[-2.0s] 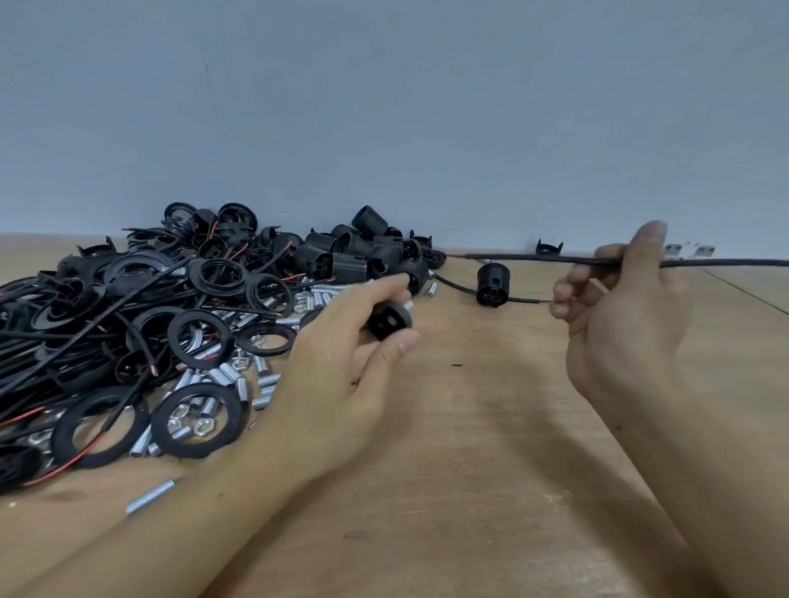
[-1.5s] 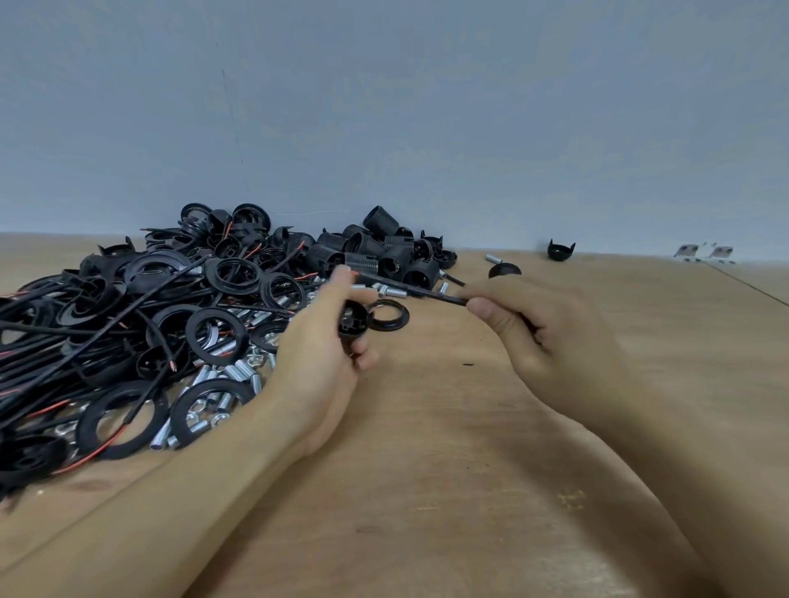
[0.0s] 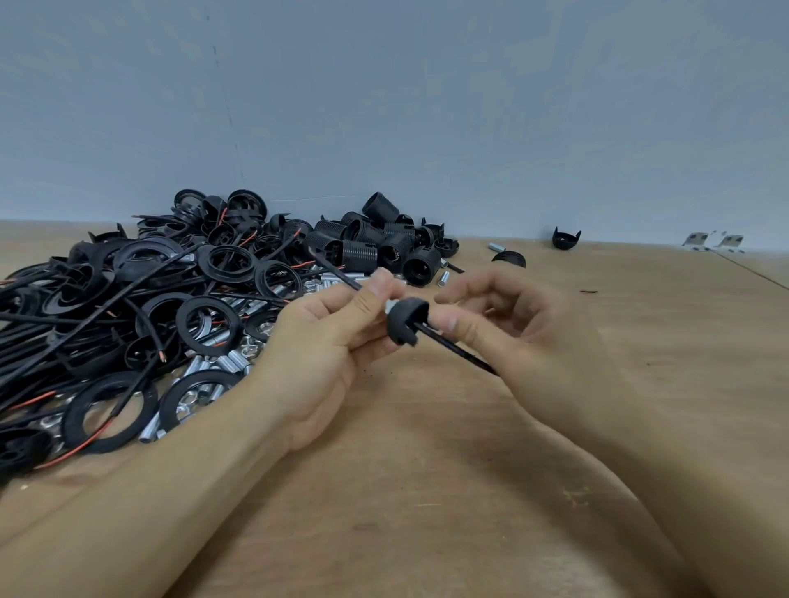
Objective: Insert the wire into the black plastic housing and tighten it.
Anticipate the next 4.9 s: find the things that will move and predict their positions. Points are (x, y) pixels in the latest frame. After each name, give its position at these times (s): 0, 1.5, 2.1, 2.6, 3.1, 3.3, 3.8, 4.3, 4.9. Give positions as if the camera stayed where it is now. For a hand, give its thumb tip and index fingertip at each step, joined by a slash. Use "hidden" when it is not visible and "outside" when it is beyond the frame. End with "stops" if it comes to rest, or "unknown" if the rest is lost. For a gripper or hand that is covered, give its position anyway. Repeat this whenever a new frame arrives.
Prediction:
black cable with red and black wires: (454, 349) (441, 393) (618, 353) (530, 321) (606, 381) (612, 384) (637, 399) (635, 406) (641, 410)
black plastic cap with metal stem: (406, 319) (518, 310) (531, 317) (546, 325) (487, 390) (495, 390) (492, 380) (486, 401) hidden
black threaded socket housing: (359, 255) (359, 255) (359, 255) (359, 255) (359, 255) (365, 239) (379, 199) (374, 349) (388, 356)
left hand: (387, 278)/(410, 293) (442, 336)/(495, 320) (410, 346)/(408, 334) (395, 336)/(396, 333) (376, 322)/(371, 319) (380, 264)/(375, 250) (384, 222)/(369, 185) (401, 373)/(399, 337) (437, 381)/(409, 346)
right hand: (432, 312)/(437, 302) (513, 258)/(492, 253) (645, 164)/(629, 157) (454, 308)/(458, 295) (438, 317)/(420, 314) (447, 296)/(435, 299) (455, 293)/(452, 300) (425, 317)/(444, 330) (420, 346)/(414, 352)

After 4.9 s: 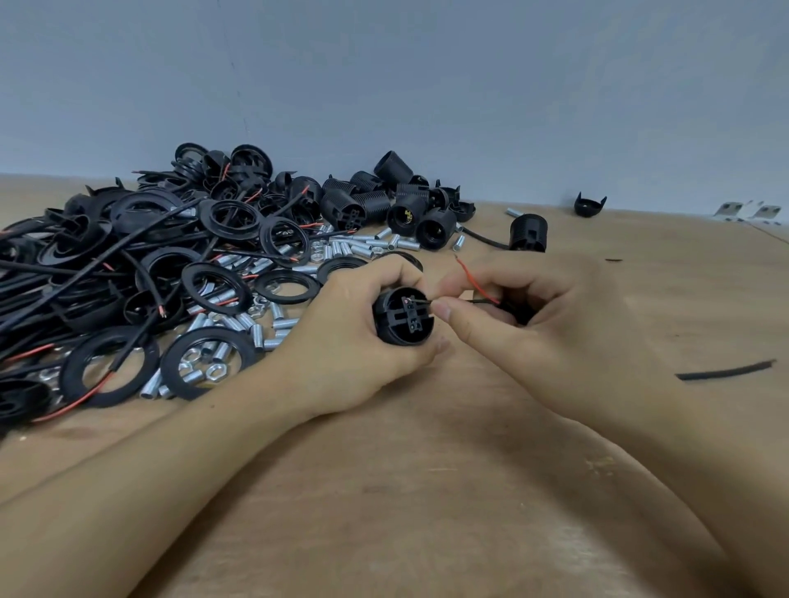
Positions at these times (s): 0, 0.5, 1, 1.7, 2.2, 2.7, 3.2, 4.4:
black cable with red and black wires: (688, 376) (738, 402) (732, 405) (727, 403) (736, 406) (706, 415) (677, 398) (685, 366)
black plastic cap with metal stem: hidden hidden (526, 384) (524, 391) (524, 388) (497, 394) (492, 396) hidden
black threaded socket housing: (403, 316) (411, 328) (413, 333) (418, 333) (417, 334) (408, 328) (416, 335) (404, 311)
left hand: (454, 344)/(424, 307) (442, 352)/(434, 319) (446, 357)/(440, 325) (448, 360)/(456, 323) (449, 359)/(449, 326) (459, 360)/(443, 319) (457, 361)/(444, 344) (456, 333)/(414, 289)
right hand: (438, 305)/(432, 311) (444, 318)/(443, 328) (438, 339)/(450, 338) (447, 338)/(467, 345) (449, 331)/(481, 326) (425, 310)/(437, 327) (426, 316)/(438, 327) (453, 296)/(442, 307)

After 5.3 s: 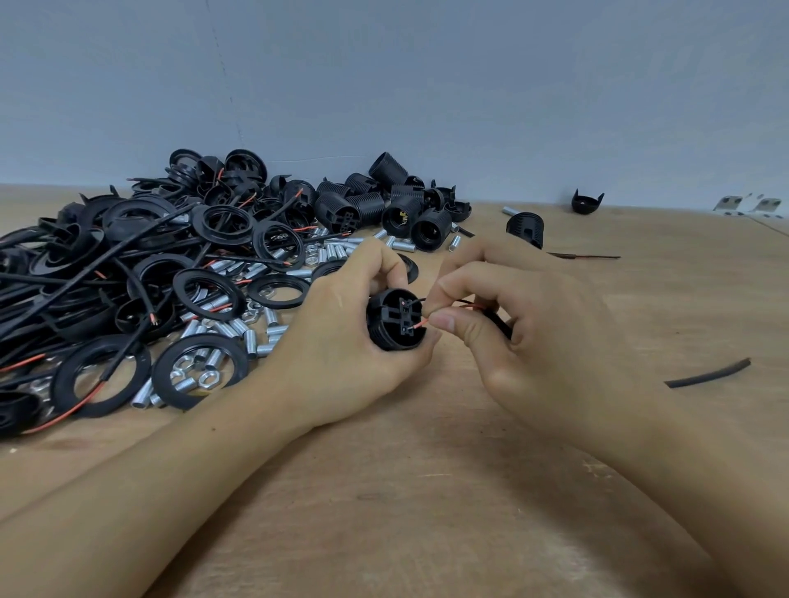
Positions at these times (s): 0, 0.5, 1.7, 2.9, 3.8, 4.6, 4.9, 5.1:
black cable with red and black wires: (678, 383) (672, 374) (663, 381) (652, 380) (556, 376) (764, 370) (748, 370) (738, 367)
black plastic cap with metal stem: hidden hidden hidden hidden (478, 322) (470, 328) (460, 317) (454, 314)
left hand: (443, 332)/(405, 295) (438, 334)/(404, 298) (419, 343)/(398, 305) (432, 346)/(422, 277) (430, 337)/(435, 307) (430, 338)/(424, 315) (420, 346)/(427, 274) (407, 348)/(419, 284)
right hand: (437, 310)/(430, 321) (436, 319)/(432, 328) (420, 340)/(426, 350) (433, 329)/(420, 321) (471, 345)/(446, 312) (472, 342)/(429, 320) (445, 337)/(431, 286) (442, 336)/(428, 293)

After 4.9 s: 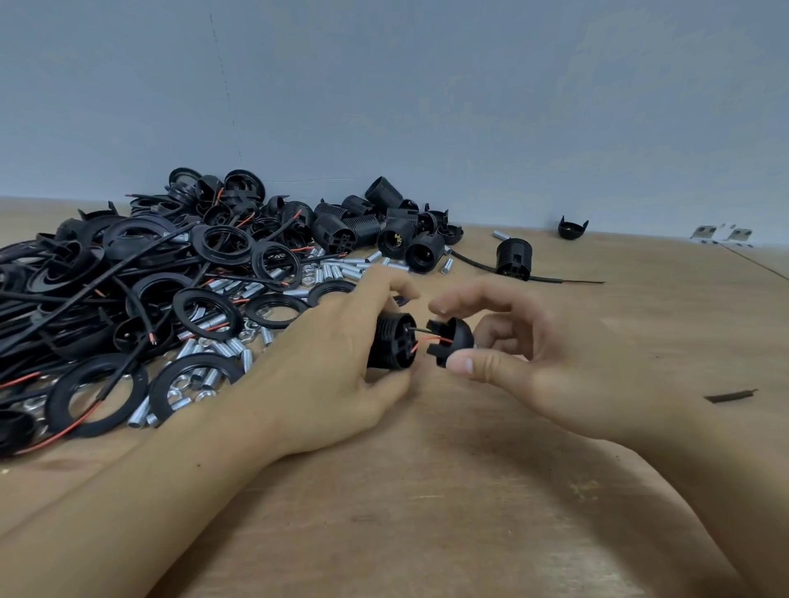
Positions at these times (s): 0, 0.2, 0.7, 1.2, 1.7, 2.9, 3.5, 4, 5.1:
black cable with red and black wires: (718, 398) (708, 395) (721, 396) (735, 400) (722, 404) (530, 410) (586, 442) (571, 476) (589, 472)
black plastic cap with metal stem: (452, 342) (447, 338) (449, 348) (446, 337) (436, 359) (435, 369) (455, 341) (436, 388) (440, 355)
black threaded socket housing: (392, 340) (395, 339) (396, 352) (403, 357) (409, 360) (409, 375) (404, 351) (391, 387) (399, 350)
black plastic ring: (330, 291) (330, 291) (330, 291) (330, 291) (330, 291) (330, 291) (330, 291) (330, 291) (348, 296)
left hand: (414, 368)/(422, 300) (401, 369)/(413, 308) (418, 376)/(412, 327) (432, 371)/(424, 316) (434, 373)/(419, 319) (428, 391)/(422, 329) (468, 377)/(422, 316) (357, 263)/(467, 300) (354, 304)/(355, 305)
right hand: (438, 360)/(426, 311) (435, 359)/(423, 318) (427, 374)/(421, 330) (440, 375)/(420, 321) (439, 395)/(414, 341) (431, 380)/(416, 344) (446, 345)/(412, 342) (432, 377)/(400, 422) (414, 350)/(400, 354)

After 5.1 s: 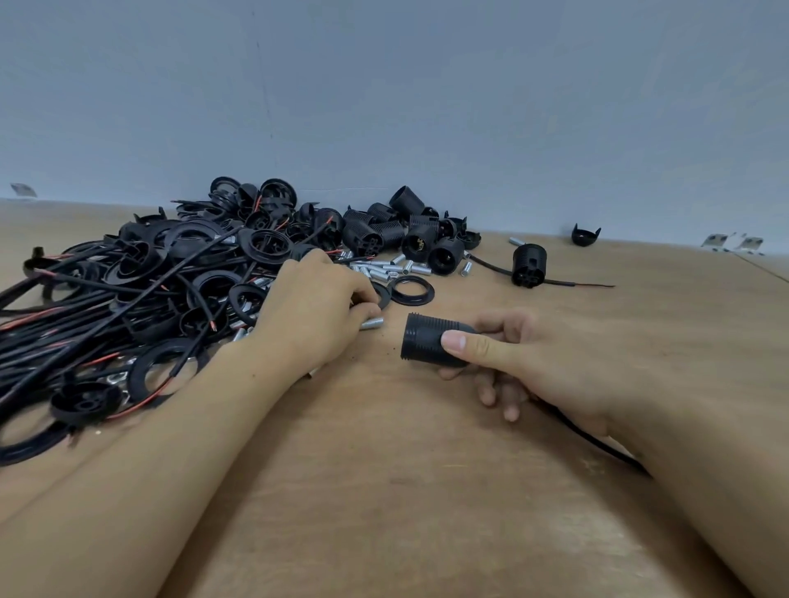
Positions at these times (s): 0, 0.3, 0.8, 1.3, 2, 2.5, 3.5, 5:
black cable with red and black wires: (598, 444) (599, 440) (623, 442) (641, 436) (539, 313) (536, 320) (531, 335) hidden
black plastic cap with metal stem: (466, 344) (475, 321) (502, 296) (521, 296) (514, 311) (501, 314) (503, 314) hidden
black threaded socket housing: (430, 339) (438, 312) (464, 289) (486, 285) (475, 303) (460, 308) (473, 307) hidden
black plastic ring: (380, 293) (407, 280) (428, 274) (439, 277) (432, 298) (427, 311) (446, 306) hidden
left hand: (384, 300)/(385, 302) (392, 256)/(402, 253) (412, 263)/(426, 273) (417, 261)/(443, 249) (420, 256)/(447, 284) (421, 258)/(435, 324) (380, 257)/(405, 247) (359, 300)/(365, 290)
right hand: (445, 337)/(429, 344) (450, 321)/(435, 318) (461, 314)/(463, 280) (467, 317)/(488, 276) (472, 324)/(473, 286) (488, 313)/(464, 297) (455, 340)/(464, 293) (595, 295)/(626, 247)

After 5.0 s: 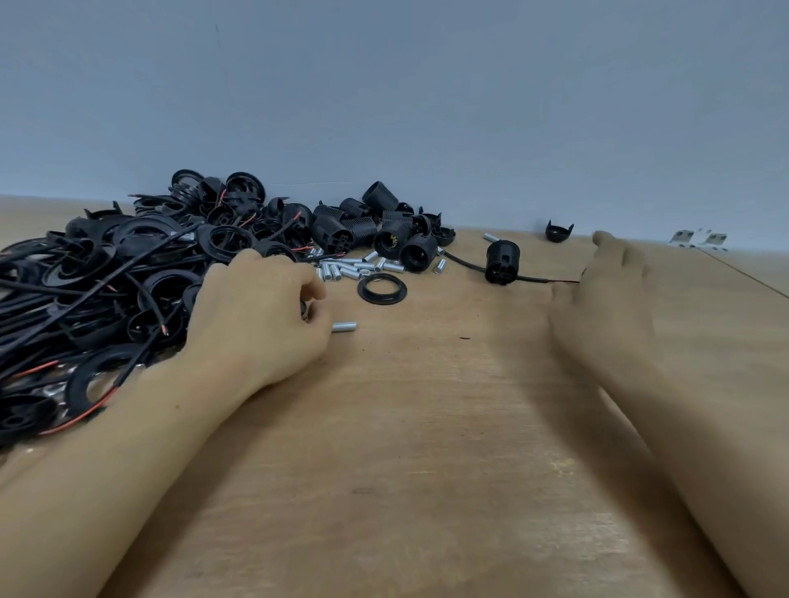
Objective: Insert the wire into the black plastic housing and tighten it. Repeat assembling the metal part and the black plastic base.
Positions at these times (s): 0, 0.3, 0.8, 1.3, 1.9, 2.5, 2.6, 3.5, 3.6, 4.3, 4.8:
silver threaded metal tube: (344, 327) (345, 322) (415, 320) (429, 312) (427, 316) (375, 356) (387, 329) (417, 290) (415, 295) (412, 304) (413, 301)
silver threaded metal tube: hidden hidden hidden (312, 322) (312, 322) (367, 310) (365, 300) hidden hidden hidden hidden
silver threaded metal tube: (318, 331) (318, 331) (318, 331) (318, 331) (318, 331) (360, 324) (361, 306) hidden hidden hidden hidden
small metal nut: hidden hidden hidden hidden hidden hidden (321, 306) (401, 288) (402, 293) (397, 303) (399, 301)
left hand: (324, 300)/(331, 289) (360, 313)/(353, 316) (367, 302)/(370, 293) (275, 270)/(288, 277) (326, 282)/(315, 290) (323, 291)/(333, 296) (330, 293)/(338, 286) (396, 285)/(417, 291) (398, 288)/(416, 294) (394, 295)/(412, 309) (395, 294)/(413, 310)
right hand: (565, 292)/(596, 244) (498, 290)/(488, 263) (416, 321)/(407, 315) (421, 313)/(422, 309) (421, 317)/(419, 313) (382, 354)/(375, 342) (393, 328)/(388, 319) (427, 296)/(419, 276) (429, 298)/(417, 284) (426, 307)/(413, 295) (424, 305)/(414, 296)

